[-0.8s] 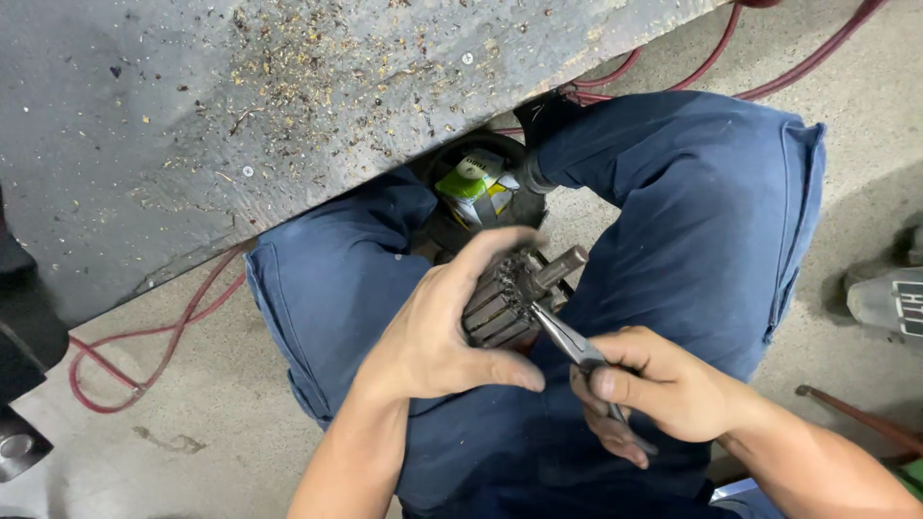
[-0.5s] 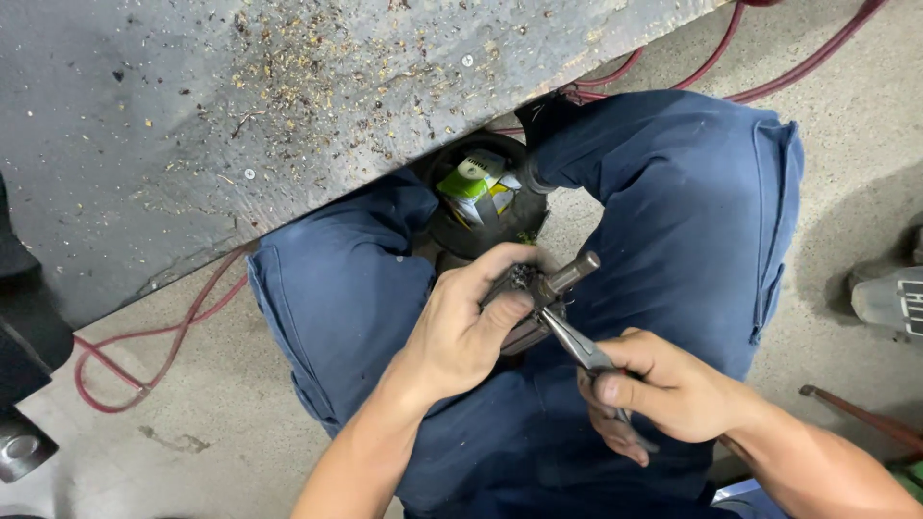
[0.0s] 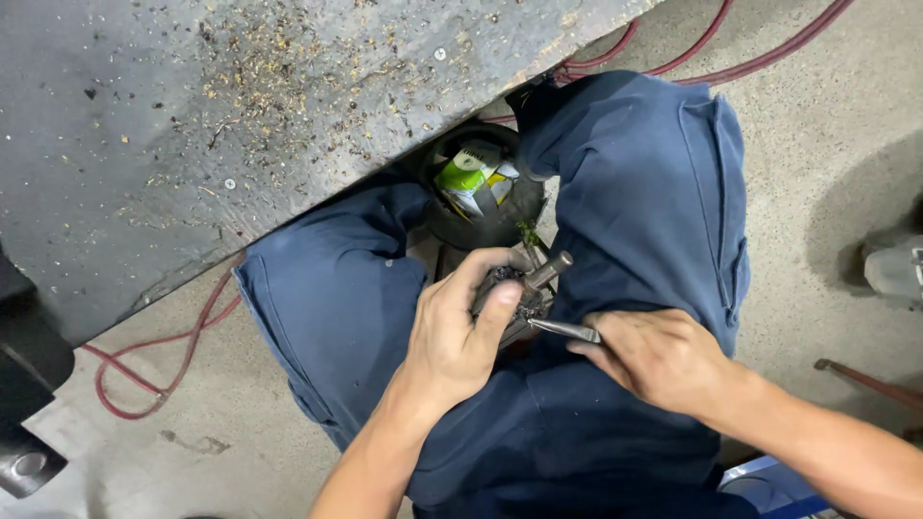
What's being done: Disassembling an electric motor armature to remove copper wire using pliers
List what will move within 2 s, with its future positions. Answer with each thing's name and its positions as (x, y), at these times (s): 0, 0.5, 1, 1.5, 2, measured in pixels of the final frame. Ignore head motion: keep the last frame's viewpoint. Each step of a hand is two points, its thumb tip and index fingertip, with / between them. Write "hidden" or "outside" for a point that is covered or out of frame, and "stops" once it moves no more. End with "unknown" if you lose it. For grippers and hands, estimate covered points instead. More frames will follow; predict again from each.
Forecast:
electric motor armature: (512, 296) (528, 364) (535, 365) (523, 368) (521, 370)
needle-nose pliers: (591, 336) (595, 424) (599, 436) (585, 446) (575, 448)
left hand: (508, 294)/(523, 265) (530, 393)/(544, 327) (535, 387)/(548, 325) (490, 373)/(541, 337) (484, 360)/(542, 343)
right hand: (581, 342)/(586, 330) (610, 443)/(620, 471) (635, 455)/(590, 493) (594, 484)/(564, 486) (587, 482)/(555, 491)

